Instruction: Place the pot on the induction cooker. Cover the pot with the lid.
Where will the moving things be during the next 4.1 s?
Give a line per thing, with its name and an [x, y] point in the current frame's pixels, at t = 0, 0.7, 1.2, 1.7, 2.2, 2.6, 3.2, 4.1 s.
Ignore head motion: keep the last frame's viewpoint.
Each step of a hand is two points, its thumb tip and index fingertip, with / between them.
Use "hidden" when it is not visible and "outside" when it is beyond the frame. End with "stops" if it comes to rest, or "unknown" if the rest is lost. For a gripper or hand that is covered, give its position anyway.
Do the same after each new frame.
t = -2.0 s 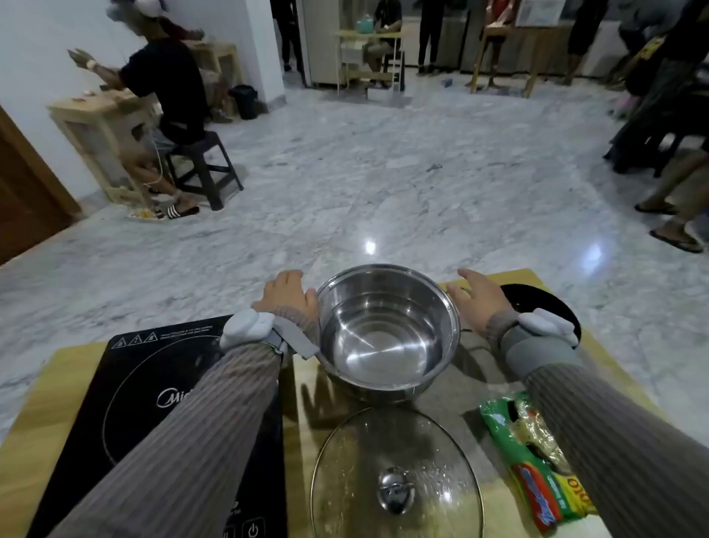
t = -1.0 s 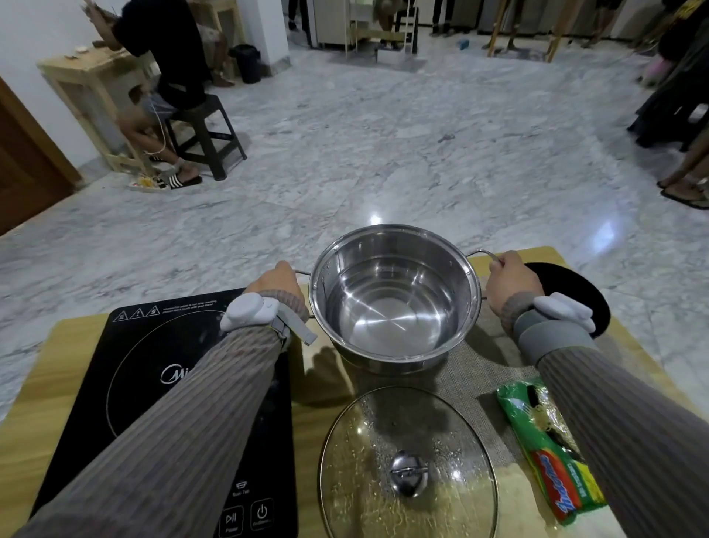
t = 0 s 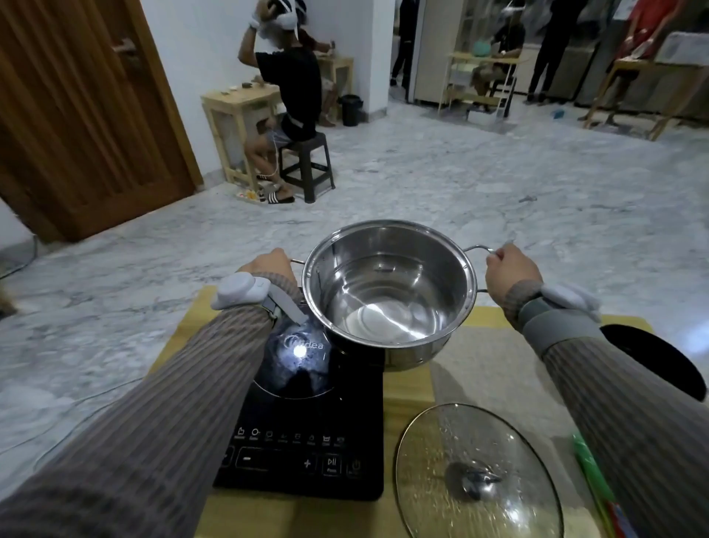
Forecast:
stainless steel pot: [389, 291] [307, 305] [298, 312] [296, 311] [288, 320] stops
left hand: [280, 275]/[278, 273] [204, 302]/[208, 299] [199, 307]/[193, 297] [201, 278]/[186, 287] [274, 250]/[263, 242] [358, 272]/[342, 254] [462, 407]/[461, 373] [474, 508]/[432, 433]
right hand: [494, 251]/[494, 259] [403, 261]/[406, 269] [393, 276]/[397, 282] [391, 272]/[395, 288] [439, 264]/[444, 283] [491, 290]/[491, 301] [514, 393]/[510, 394] [466, 455]/[483, 481]

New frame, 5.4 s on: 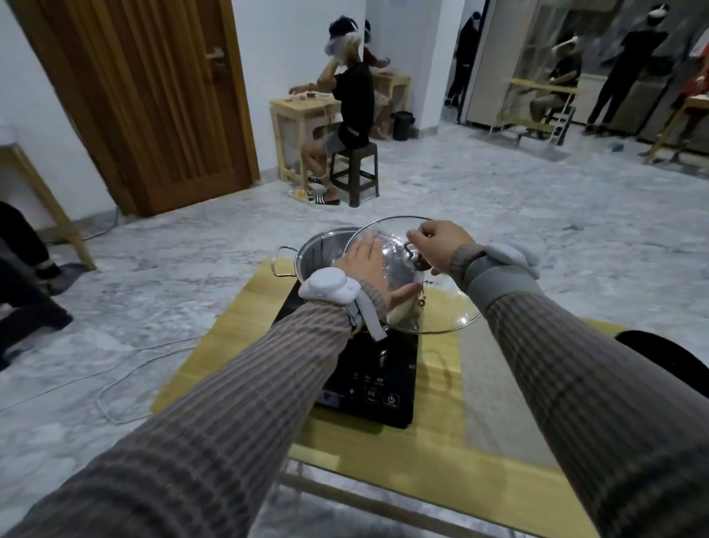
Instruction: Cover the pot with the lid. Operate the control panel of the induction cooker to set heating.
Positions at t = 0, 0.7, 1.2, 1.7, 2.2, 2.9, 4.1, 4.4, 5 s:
glass pot lid: [414, 272] [356, 264] stops
left hand: [417, 283]/[375, 231] [355, 275]/[329, 230] [355, 278]/[330, 236] [345, 281]/[327, 245] [318, 322]/[307, 284] [276, 429]/[269, 379] [289, 458]/[283, 418] [289, 458]/[282, 416] [275, 440]/[267, 409]
right hand: [406, 230]/[409, 247] [353, 226]/[358, 241] [352, 229]/[357, 243] [363, 261]/[373, 256] [379, 325]/[385, 312] [372, 402]/[378, 382] [409, 436]/[392, 390] [404, 437]/[388, 390] [325, 400]/[312, 361]

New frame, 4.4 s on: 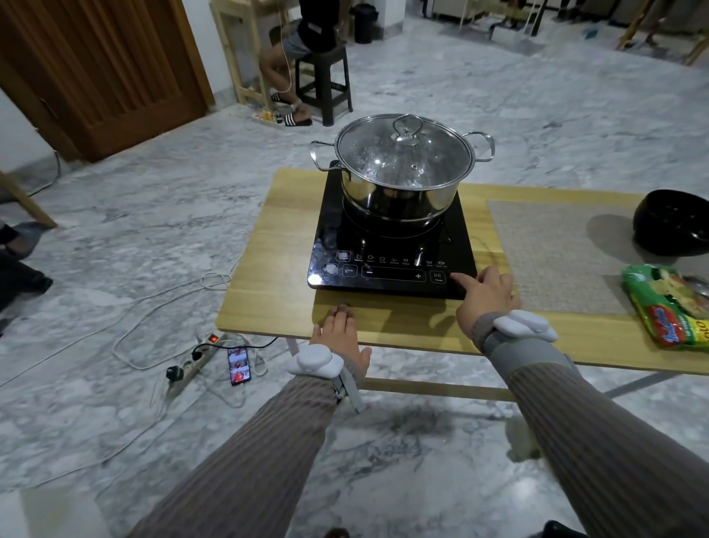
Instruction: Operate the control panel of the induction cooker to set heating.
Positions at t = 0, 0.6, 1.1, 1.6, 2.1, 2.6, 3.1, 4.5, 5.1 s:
left hand: [369, 343]/[349, 311] [352, 331]/[332, 308] [352, 333]/[331, 309] [352, 335]/[332, 308] [351, 334]/[331, 309] [350, 334]/[330, 309] [352, 334]/[330, 313] [325, 294]/[319, 265] [324, 293]/[317, 268]
right hand: [481, 303]/[455, 269] [399, 284]/[375, 253] [365, 267]/[344, 245] [362, 273]/[340, 249] [353, 279]/[331, 258] [356, 282]/[331, 256] [380, 288]/[354, 250] [482, 309]/[474, 272] [477, 315]/[470, 277]

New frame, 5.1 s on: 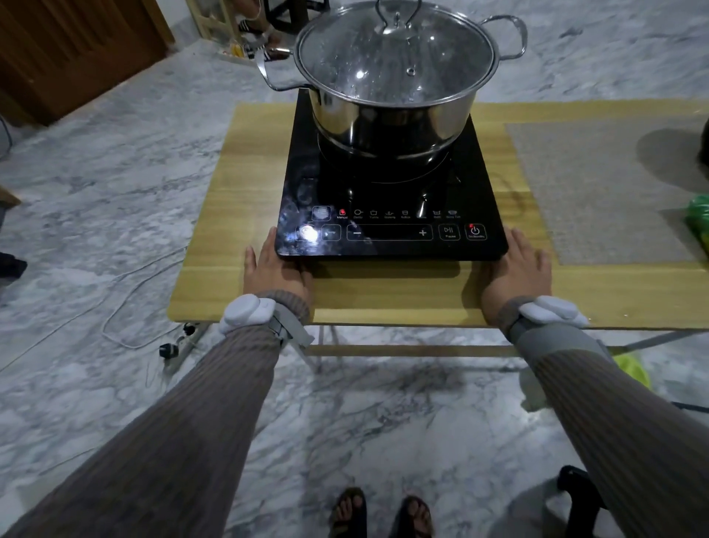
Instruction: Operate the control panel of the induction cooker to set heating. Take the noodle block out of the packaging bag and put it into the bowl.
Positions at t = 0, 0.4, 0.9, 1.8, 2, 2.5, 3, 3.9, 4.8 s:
left hand: [304, 262]/[293, 231] [300, 259]/[295, 231] [301, 260]/[294, 229] [296, 263]/[284, 236] [292, 265]/[285, 249] [279, 270]/[254, 221] [414, 239]/[399, 172] [704, 205]/[679, 142] [691, 213]/[671, 169]
right hand: [500, 275]/[490, 226] [500, 274]/[489, 224] [500, 274]/[489, 224] [508, 273]/[498, 222] [519, 264]/[519, 232] [583, 259]/[585, 224] [653, 256]/[643, 232] outside outside/[706, 185]

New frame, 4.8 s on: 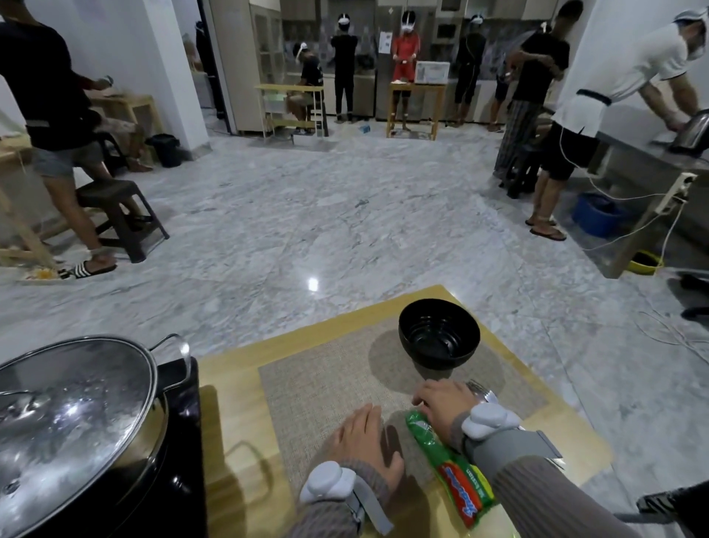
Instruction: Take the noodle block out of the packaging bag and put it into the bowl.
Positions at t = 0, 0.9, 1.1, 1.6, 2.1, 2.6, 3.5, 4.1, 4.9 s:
green noodle bag: [452, 470] [397, 405] [385, 402] [358, 410] [376, 381] [365, 375] [369, 377] [360, 409] [363, 443]
dry noodle block: hidden hidden hidden hidden [375, 331] [426, 287] [432, 333] [427, 330] [427, 330]
left hand: [399, 446]/[378, 397] [406, 443]/[390, 414] [385, 440]/[378, 409] [365, 439]/[355, 412] [377, 408]/[361, 376] [370, 406]/[352, 371] [372, 404]/[346, 380] [362, 429]/[351, 402] [373, 455]/[347, 416]
right hand: [417, 401]/[412, 397] [379, 356]/[378, 365] [379, 353]/[370, 359] [364, 387]/[361, 381] [376, 319]/[361, 298] [431, 267]/[416, 258] [406, 306]/[397, 305] [360, 380]/[360, 377] [362, 407]/[360, 404]

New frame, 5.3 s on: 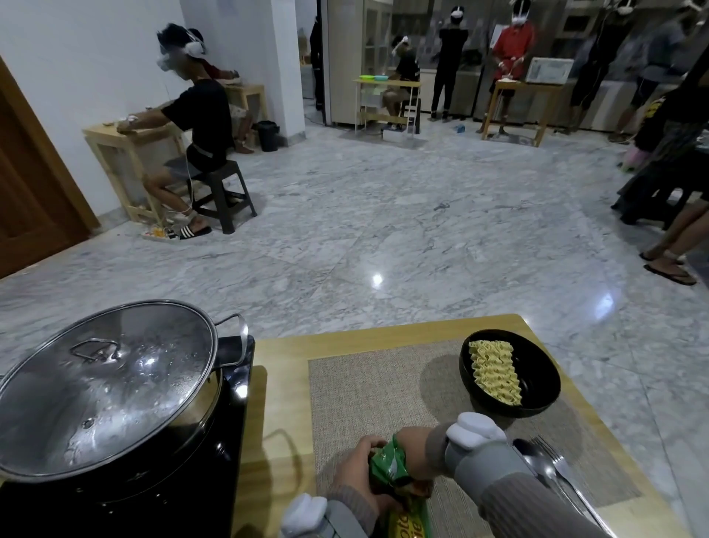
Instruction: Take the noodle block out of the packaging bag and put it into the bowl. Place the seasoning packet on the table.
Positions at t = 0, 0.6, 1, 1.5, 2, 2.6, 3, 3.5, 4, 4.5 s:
green noodle bag: [400, 490] [402, 497] [398, 484] [350, 459] [346, 452] [344, 451] [345, 448] [330, 436] stops
silver seasoning packet: hidden hidden hidden [370, 371] [376, 407] [362, 413] [389, 408] stops
black bowl: [510, 373] [510, 373] [510, 373] [510, 373] [510, 373] [510, 373] [510, 373] [510, 373] [509, 372] [490, 377]
left hand: [409, 510]/[393, 448] [399, 502]/[390, 448] [409, 498]/[385, 436] [354, 470]/[305, 416] [358, 522]/[343, 436] [384, 487]/[337, 421] [380, 471]/[338, 416] [432, 435]/[398, 387] [500, 412]/[451, 350] [487, 416]/[447, 354]
right hand: [401, 470]/[406, 462] [403, 473]/[407, 464] [401, 450]/[397, 447] [385, 360]/[372, 359] [388, 416]/[377, 407] [351, 396]/[345, 400] [361, 379]/[353, 375] [440, 343]/[430, 343] [526, 348]/[530, 332] [521, 354]/[523, 352]

